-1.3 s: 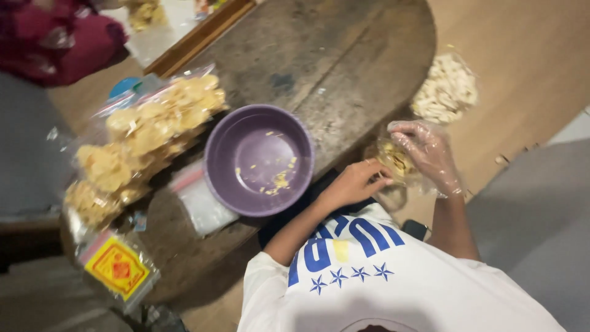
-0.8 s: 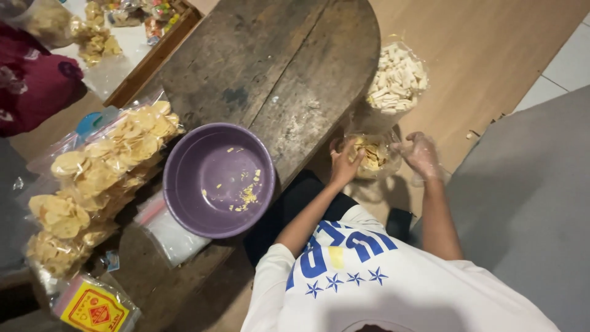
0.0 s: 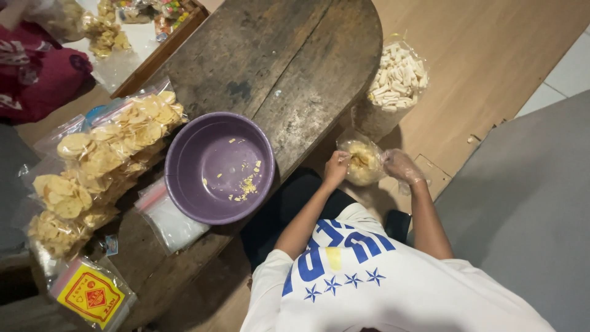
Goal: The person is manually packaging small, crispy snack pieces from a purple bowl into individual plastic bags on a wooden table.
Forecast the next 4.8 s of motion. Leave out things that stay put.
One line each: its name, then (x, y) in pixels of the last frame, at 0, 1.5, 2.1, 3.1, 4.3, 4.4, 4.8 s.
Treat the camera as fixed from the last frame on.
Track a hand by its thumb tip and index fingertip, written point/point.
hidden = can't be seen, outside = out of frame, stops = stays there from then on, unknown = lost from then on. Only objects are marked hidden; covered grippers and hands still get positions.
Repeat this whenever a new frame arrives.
large clear plastic chip bag: (360, 162) (297, 157) (257, 153) (208, 149) (184, 148) (188, 149) (149, 150)
left hand: (347, 157)/(345, 154) (245, 161)/(240, 158) (190, 193)/(213, 156) (216, 186)/(229, 142) (177, 199)/(176, 176) (176, 195)/(187, 176) (127, 202)/(148, 181)
right hand: (384, 165)/(382, 165) (341, 146)/(297, 151) (278, 145)/(298, 99) (182, 143)/(155, 102) (191, 124)/(179, 100) (191, 124)/(184, 118) (175, 100)/(174, 87)

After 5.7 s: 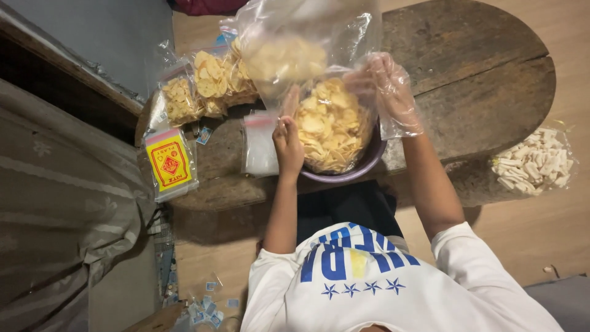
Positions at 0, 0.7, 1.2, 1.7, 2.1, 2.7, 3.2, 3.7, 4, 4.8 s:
large clear plastic chip bag: (318, 66) (320, 61) (313, 60) (320, 71) (325, 63) (329, 56) (309, 61) (223, 101) (208, 131) (203, 246)
left hand: (286, 127)/(296, 117) (281, 105)/(302, 93) (326, 119)/(307, 92) (329, 128)/(317, 115) (302, 107)/(318, 91) (302, 104)/(313, 90) (277, 106)/(273, 99) (177, 155)/(175, 154) (188, 165)/(178, 163) (244, 140)/(232, 142)
right hand: (370, 61)/(361, 62) (355, 68)/(348, 68) (325, 98)/(326, 79) (339, 96)/(344, 93) (352, 67)/(350, 76) (352, 62)/(353, 67) (356, 68)/(357, 66) (267, 143)/(264, 130) (252, 151)/(248, 135) (255, 143)/(255, 141)

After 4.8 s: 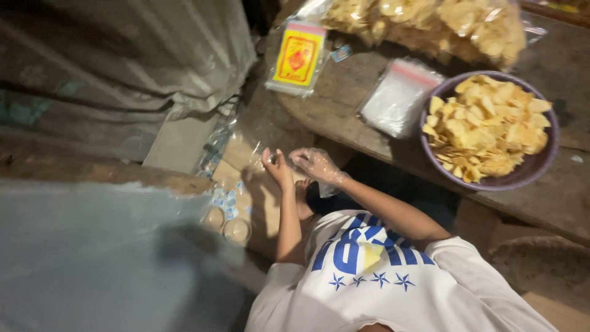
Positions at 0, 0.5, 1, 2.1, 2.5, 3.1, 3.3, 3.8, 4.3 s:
small clear zip bag: (400, 98) (400, 98) (400, 98) (299, 164) (296, 165) (351, 140) (347, 136) (346, 132) (359, 146)
left hand: (277, 150)/(265, 150) (323, 145)/(316, 136) (311, 150)/(304, 129) (312, 155)/(302, 156) (300, 161)/(297, 161) (377, 157)/(374, 153) (379, 152)/(376, 149) (374, 151)/(376, 147) (382, 152)/(383, 148)
right hand: (291, 157)/(289, 154) (387, 155)/(385, 139) (363, 165)/(361, 145) (362, 167)/(361, 152) (364, 165)/(363, 152) (379, 146)/(377, 139) (380, 149)/(378, 145) (382, 148)/(378, 141) (383, 149)/(383, 142)

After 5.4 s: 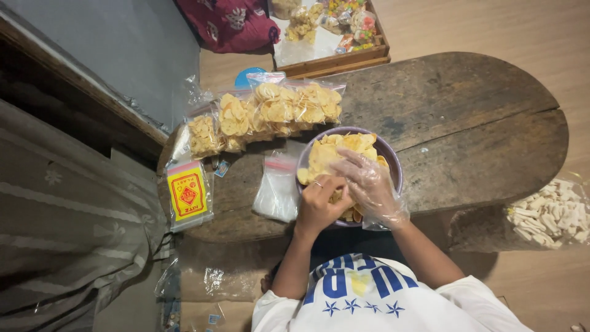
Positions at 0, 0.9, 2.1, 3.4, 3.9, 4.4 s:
small clear zip bag: (335, 192) (351, 196) (292, 173) (298, 174) (320, 167) (335, 162)
handful of yellow chips: hidden hidden hidden (342, 162) (351, 152) (346, 156)
left hand: (344, 188)/(345, 187) (362, 190)/(364, 191) (315, 178)/(286, 151) (312, 182)/(294, 160) (337, 184)/(313, 151) (352, 175)/(331, 148)
right hand: (346, 180)/(331, 164) (350, 185)/(342, 164) (366, 163)/(360, 147) (346, 165)/(344, 161) (347, 154)/(352, 145) (353, 150)/(355, 145)

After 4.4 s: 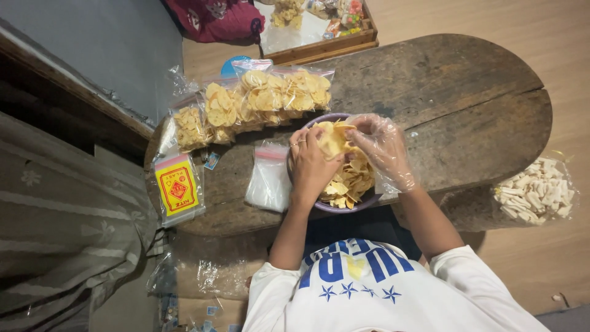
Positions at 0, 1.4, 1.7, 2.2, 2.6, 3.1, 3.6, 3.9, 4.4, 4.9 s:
small clear zip bag: (326, 147) (297, 161) (299, 161) (300, 158) (305, 158) (319, 157) (330, 150) (330, 149) (329, 150) (304, 149)
handful of yellow chips: hidden hidden hidden hidden (376, 148) (382, 129) (356, 135) (353, 138) (336, 142) hidden
left hand: (344, 159)/(322, 132) (319, 168)/(292, 149) (322, 169)/(294, 148) (321, 166)/(295, 146) (325, 166)/(300, 146) (340, 170)/(315, 143) (343, 166)/(323, 141) (341, 162)/(321, 138) (338, 162)/(322, 138) (329, 149)/(300, 135)
right hand: (344, 132)/(346, 127) (351, 159)/(363, 137) (354, 161)/(359, 145) (358, 163)/(367, 145) (368, 162)/(374, 136) (367, 136)/(383, 114) (342, 140)/(359, 118) (340, 143)/(355, 122) (341, 142)/(341, 129) (348, 127)/(350, 118)

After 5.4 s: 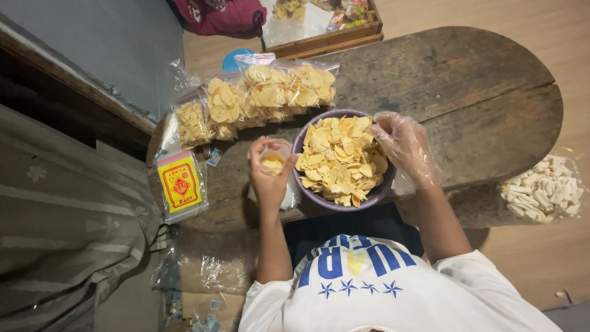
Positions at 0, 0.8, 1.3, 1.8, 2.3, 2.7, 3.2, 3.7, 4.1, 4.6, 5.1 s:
small clear zip bag: (272, 160) (302, 162) (305, 161) (306, 162) (319, 155) (330, 149) (331, 146) (329, 146) stops
handful of yellow chips: hidden hidden (366, 138) (377, 135) (379, 123) (346, 136) (336, 139) (331, 141) hidden hidden hidden
left hand: (299, 158)/(272, 146) (327, 163)/(300, 151) (329, 163)/(301, 151) (327, 162)/(300, 150) (340, 161)/(314, 144) (339, 160)/(326, 140) (335, 160)/(326, 136) (330, 161)/(324, 135) (346, 159)/(325, 135) (345, 149)/(315, 135) (344, 163)/(326, 136)
right hand: (369, 127)/(374, 122) (359, 149)/(370, 128) (356, 151)/(367, 125) (366, 146)/(375, 122) (366, 136)/(378, 108) (342, 149)/(344, 124) (335, 150)/(343, 142) (332, 147)/(331, 137) (333, 124)/(340, 110) (333, 123)/(344, 105) (325, 150)/(330, 141)

